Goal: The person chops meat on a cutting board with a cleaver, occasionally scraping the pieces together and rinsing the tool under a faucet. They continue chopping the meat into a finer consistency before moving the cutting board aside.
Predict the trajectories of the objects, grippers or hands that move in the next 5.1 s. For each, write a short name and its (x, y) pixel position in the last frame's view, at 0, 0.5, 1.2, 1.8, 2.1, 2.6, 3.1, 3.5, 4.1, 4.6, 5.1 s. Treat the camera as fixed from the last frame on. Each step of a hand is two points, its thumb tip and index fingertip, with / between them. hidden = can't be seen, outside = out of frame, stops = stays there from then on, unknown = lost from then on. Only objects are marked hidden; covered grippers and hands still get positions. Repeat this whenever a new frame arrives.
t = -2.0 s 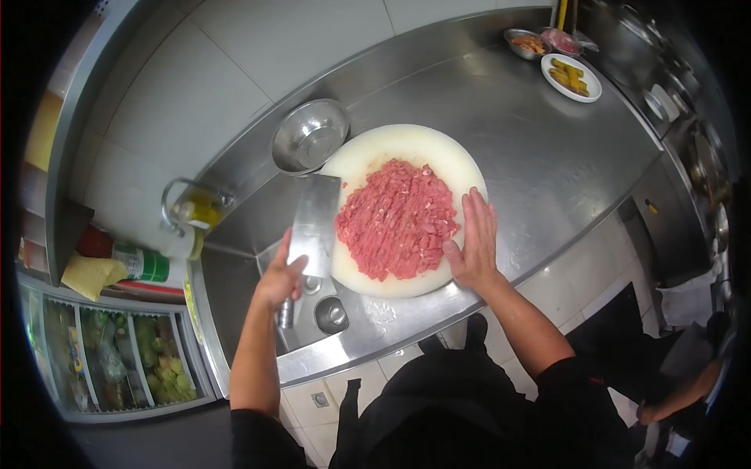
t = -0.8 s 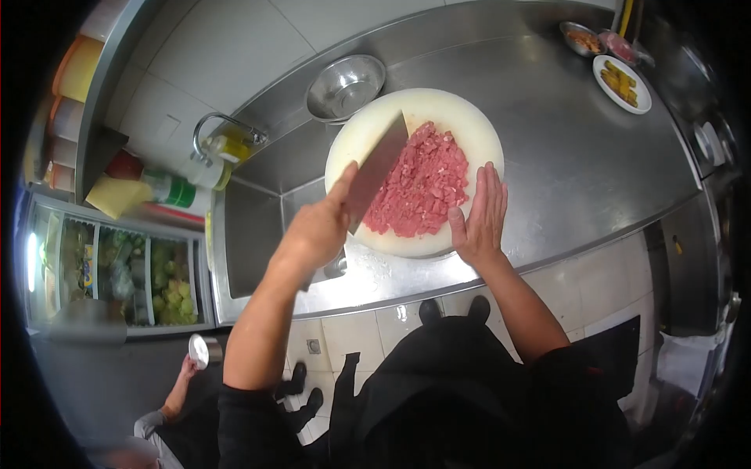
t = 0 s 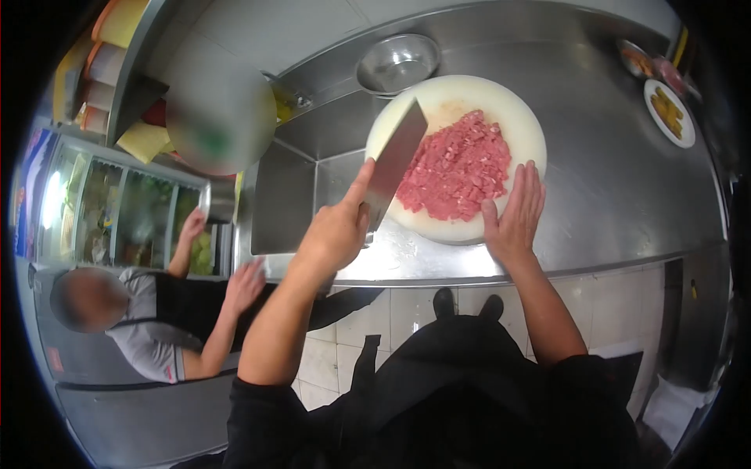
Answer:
steel meat cleaver: (393, 166) (407, 167) (424, 169) (387, 174) (386, 174) (382, 211) (440, 172) (427, 157) (381, 165) (396, 160) (399, 130)
round white cutting board: (455, 158) (455, 158) (455, 158) (455, 158) (455, 158) (455, 158) (455, 158) (446, 151) (467, 153) (470, 169) (461, 164)
pile of chopped red meat: (455, 168) (455, 168) (455, 168) (455, 168) (455, 168) (455, 168) (469, 159) (446, 163) (467, 169) (470, 184) (461, 177)
left hand: (366, 213)/(366, 161) (386, 217)/(392, 163) (397, 209)/(405, 159) (362, 215)/(360, 168) (359, 225)/(364, 178) (376, 246)/(359, 216) (435, 230)/(444, 190) (397, 210)/(399, 169) (367, 200)/(363, 182) (371, 190)/(366, 172) (370, 186)/(369, 142)
right hand: (484, 199)/(522, 166) (487, 201)/(522, 167) (487, 207)/(528, 172) (483, 210)/(524, 174) (483, 209)/(523, 173) (469, 220)/(508, 172) (478, 207)/(510, 167) (502, 147)/(531, 116) (393, 60)/(423, 57) (417, 66)/(446, 75) (491, 177)/(517, 146)

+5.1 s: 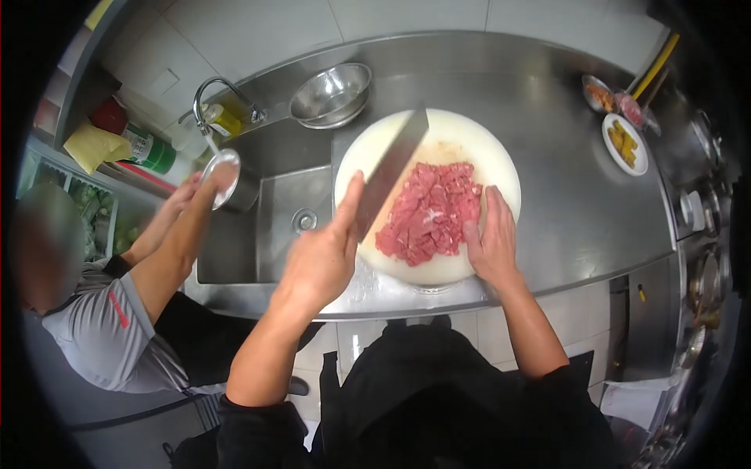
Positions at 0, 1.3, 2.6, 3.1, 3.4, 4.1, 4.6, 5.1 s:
steel meat cleaver: (388, 174) (429, 203) (422, 207) (412, 192) (385, 220) (412, 185) (422, 171) (432, 161)
pile of chopped red meat: (429, 212) (429, 212) (429, 212) (429, 212) (429, 212) (443, 190) (439, 204) (439, 204)
left hand: (355, 232)/(354, 183) (386, 257)/(400, 205) (376, 262)/(389, 208) (378, 260)/(387, 208) (354, 272)/(352, 221) (411, 261)/(396, 214) (386, 243)/(393, 184) (401, 235)/(406, 180)
right hand: (467, 219)/(492, 188) (477, 224)/(505, 192) (447, 250)/(485, 202) (451, 248)/(488, 203) (440, 257)/(485, 203) (408, 192)/(448, 161) (480, 215)/(509, 188) (482, 220)/(511, 192)

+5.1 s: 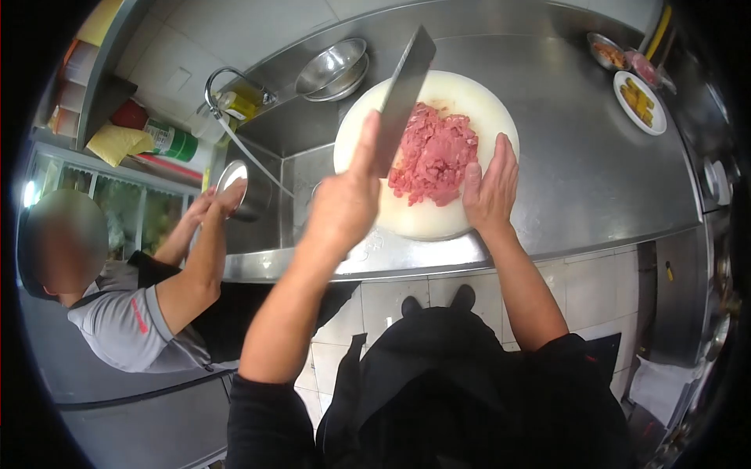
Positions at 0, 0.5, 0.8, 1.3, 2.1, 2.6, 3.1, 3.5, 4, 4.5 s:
steel meat cleaver: (401, 103) (393, 140) (392, 136) (388, 137) (374, 168) (364, 184) (396, 166) (391, 147) (390, 166) (388, 148)
left hand: (378, 177)/(378, 124) (367, 179)/(375, 133) (365, 173)/(373, 129) (361, 175)/(368, 136) (341, 206)/(348, 162) (325, 228)/(334, 184) (357, 200)/(369, 156) (341, 188)/(367, 142) (352, 205)/(370, 163) (353, 186)/(361, 144)

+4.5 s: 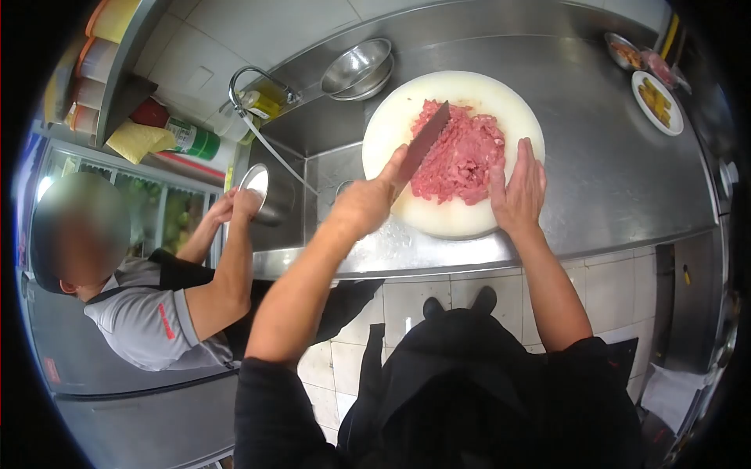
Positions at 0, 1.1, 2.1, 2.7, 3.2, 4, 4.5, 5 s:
steel meat cleaver: (420, 147) (373, 136) (452, 172) (468, 102) (462, 152) (465, 113) (466, 140) (472, 134)
left hand: (386, 184)/(393, 142) (358, 161)/(350, 135) (396, 284)/(398, 250) (368, 254)/(352, 234) (371, 253)/(356, 236) unknown
right hand: (493, 167)/(523, 142) (456, 137)/(485, 107) (467, 212)/(467, 207) (493, 152)/(510, 149) (498, 181)/(513, 173) (503, 176)/(518, 166) (505, 166)/(516, 151) (511, 173)/(524, 165)

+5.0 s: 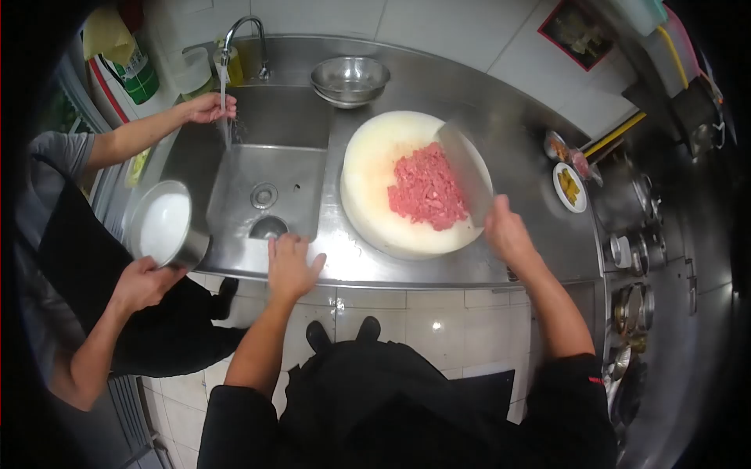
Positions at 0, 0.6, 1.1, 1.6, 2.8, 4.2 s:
steel meat cleaver: (466, 174) (476, 160) (474, 176) (460, 170) (461, 168) (473, 168)
left hand: (321, 257)/(305, 239) (321, 258)/(305, 239) (320, 256)/(304, 239) (308, 262)/(287, 246) (341, 366)/(363, 367) (321, 248)/(307, 235)
right hand: (491, 210)/(497, 207) (496, 205)/(501, 201) (503, 197)/(508, 191) (495, 193)/(494, 186) (490, 194)/(488, 186) (501, 201)/(508, 200)

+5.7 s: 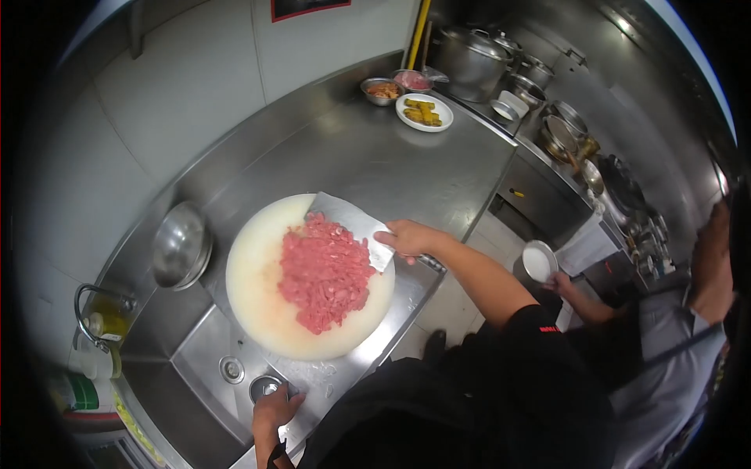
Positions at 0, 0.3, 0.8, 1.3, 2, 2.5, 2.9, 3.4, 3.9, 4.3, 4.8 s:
steel meat cleaver: (354, 229) (333, 231) (301, 281) (258, 296) (312, 288) (308, 289) (295, 277) (280, 275) (263, 239) (264, 264) (286, 266)
pile of chopped red meat: (325, 272) (325, 272) (325, 272) (304, 275) (323, 294) stops
left hand: (302, 398)/(284, 385) (304, 403)/(295, 395) (298, 302)/(305, 291) (246, 341)/(238, 312) (276, 331)/(291, 289) (279, 325)/(286, 285) (267, 321)/(274, 280) (252, 316)/(252, 275) (244, 297)/(248, 256) (240, 296)/(242, 254) (260, 293)/(267, 251)
right hand: (380, 236)/(390, 239) (360, 271)/(362, 262) (308, 364)/(311, 333) (311, 313)/(330, 256) (369, 294)/(390, 262) unknown

